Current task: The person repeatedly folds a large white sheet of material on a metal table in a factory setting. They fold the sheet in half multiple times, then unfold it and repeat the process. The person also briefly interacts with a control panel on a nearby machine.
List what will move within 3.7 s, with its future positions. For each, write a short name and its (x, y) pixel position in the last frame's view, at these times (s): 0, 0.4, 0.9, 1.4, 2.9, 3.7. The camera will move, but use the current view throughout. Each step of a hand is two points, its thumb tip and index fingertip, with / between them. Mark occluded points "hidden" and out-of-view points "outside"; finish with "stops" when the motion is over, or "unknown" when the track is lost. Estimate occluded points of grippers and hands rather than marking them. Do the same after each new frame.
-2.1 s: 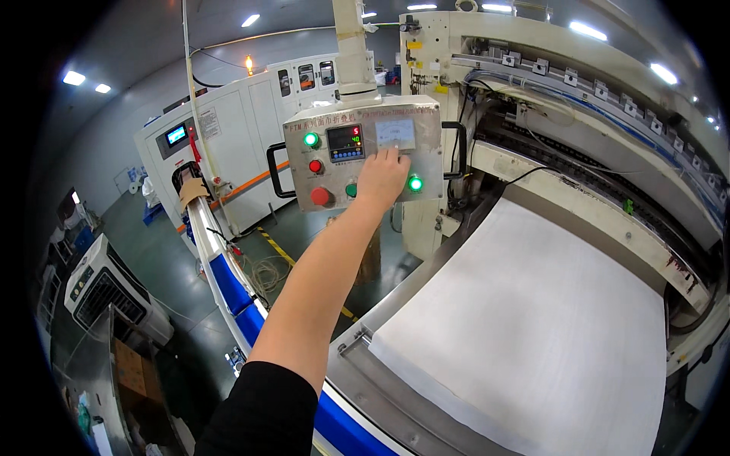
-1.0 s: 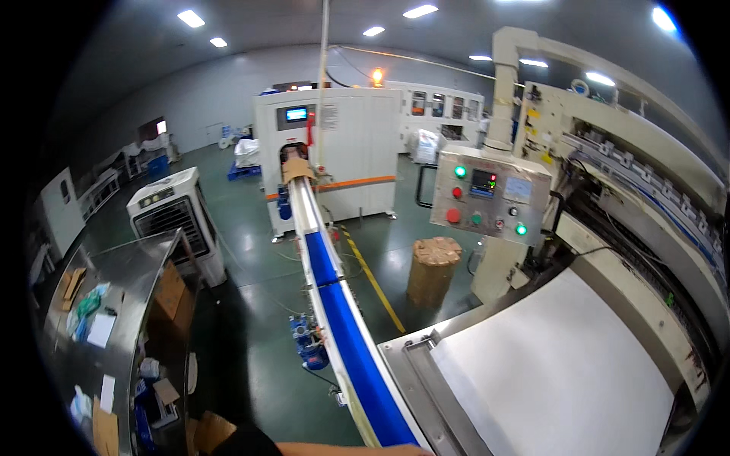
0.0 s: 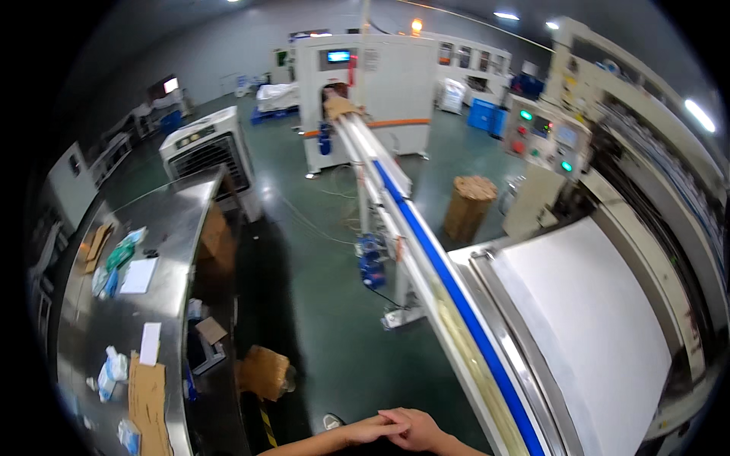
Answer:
left hand: (403, 426)/(411, 426) (335, 416)/(349, 420) (298, 400)/(310, 400) (303, 405)/(311, 405) (309, 408)/(320, 409) (316, 407)/(328, 407)
right hand: (390, 431)/(382, 412) (324, 421)/(314, 404) (293, 416)/(286, 397) (288, 416)/(280, 399) (298, 412)/(297, 402) (305, 412)/(302, 400)

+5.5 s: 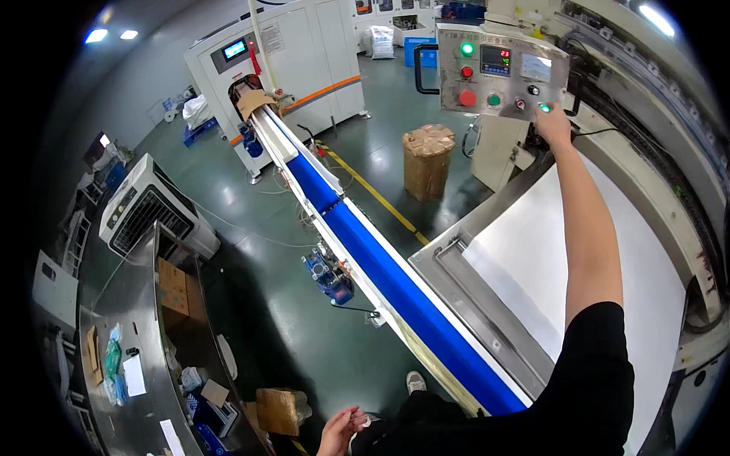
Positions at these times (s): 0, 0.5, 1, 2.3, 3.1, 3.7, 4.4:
small black rotary control knob: (533, 90) (535, 95) (533, 94) (541, 105) stops
left hand: (346, 414)/(357, 409) (343, 416)/(350, 413) (350, 418)/(356, 414) (370, 386)/(383, 387) (373, 413)/(384, 410) (323, 425)/(338, 421) (274, 415)/(287, 411)
right hand: (538, 107)/(547, 107) (528, 105)/(534, 101) (529, 100)/(536, 102) (380, 364)/(373, 351) (373, 429)/(362, 419) (314, 441)/(304, 431) (269, 425)/(265, 416)

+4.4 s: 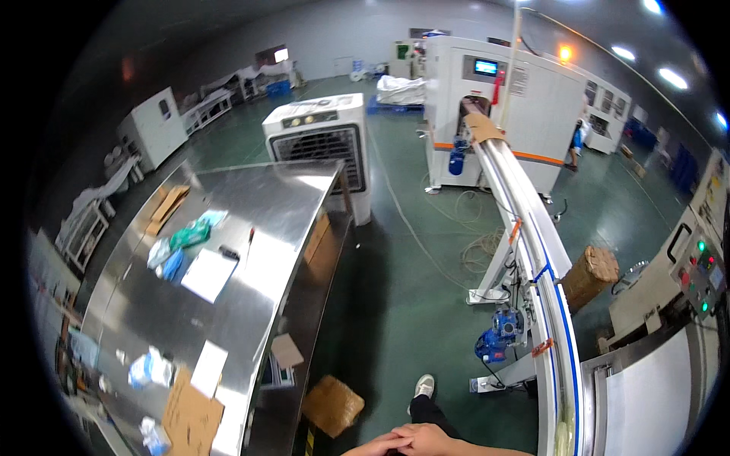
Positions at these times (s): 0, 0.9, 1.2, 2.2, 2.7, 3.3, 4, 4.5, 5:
left hand: (409, 438)/(416, 438) (450, 323)/(449, 333) (448, 298)/(441, 309) (431, 299)/(430, 308) (394, 340)/(395, 337) (418, 343)/(409, 344) (392, 294)/(388, 297) (384, 267)/(380, 272) (389, 236)/(387, 240)
right hand: (399, 446)/(397, 435) (443, 321)/(447, 316) (436, 293)/(443, 290) (668, 333)/(666, 338) (711, 311)/(711, 321) (686, 324)/(688, 329) (476, 320)/(479, 324) (478, 310)/(480, 313) (460, 220)/(462, 225)

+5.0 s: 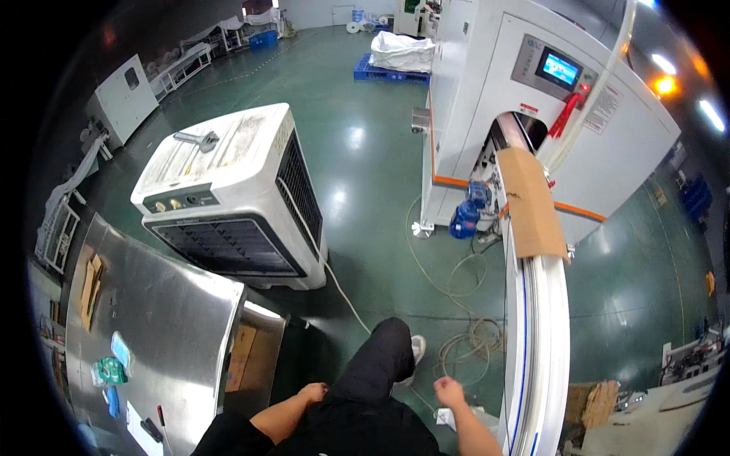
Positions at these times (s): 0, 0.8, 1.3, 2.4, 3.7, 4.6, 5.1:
left hand: (326, 394)/(324, 391) (357, 254)/(353, 258) (349, 184)/(345, 188) (319, 94)/(317, 103) (327, 66)/(325, 71) (321, 62)/(320, 67) (318, 62)/(318, 67)
right hand: (434, 384)/(437, 385) (468, 234)/(471, 240) (449, 156)/(451, 162) (345, 93)/(347, 101) (358, 78)/(359, 80) (345, 70)/(347, 74) (345, 71)/(347, 75)

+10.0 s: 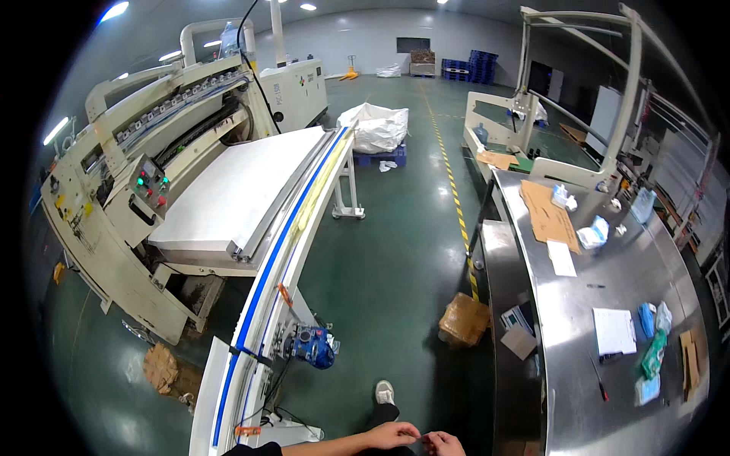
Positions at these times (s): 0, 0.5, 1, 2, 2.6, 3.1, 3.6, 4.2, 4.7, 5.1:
left hand: (413, 441)/(418, 437) (424, 359)/(433, 358) (430, 272)/(433, 273) (365, 218)/(365, 222) (358, 215)/(357, 222) (402, 218)/(406, 227) (421, 213)/(424, 222) (427, 216)/(428, 224) (440, 216)/(443, 222) (429, 215)/(430, 223)
right hand: (432, 435)/(426, 438) (437, 353)/(434, 361) (437, 260)/(438, 265) (380, 201)/(383, 206) (334, 184)/(336, 183) (313, 184)/(320, 185) (309, 187)/(313, 189) stops

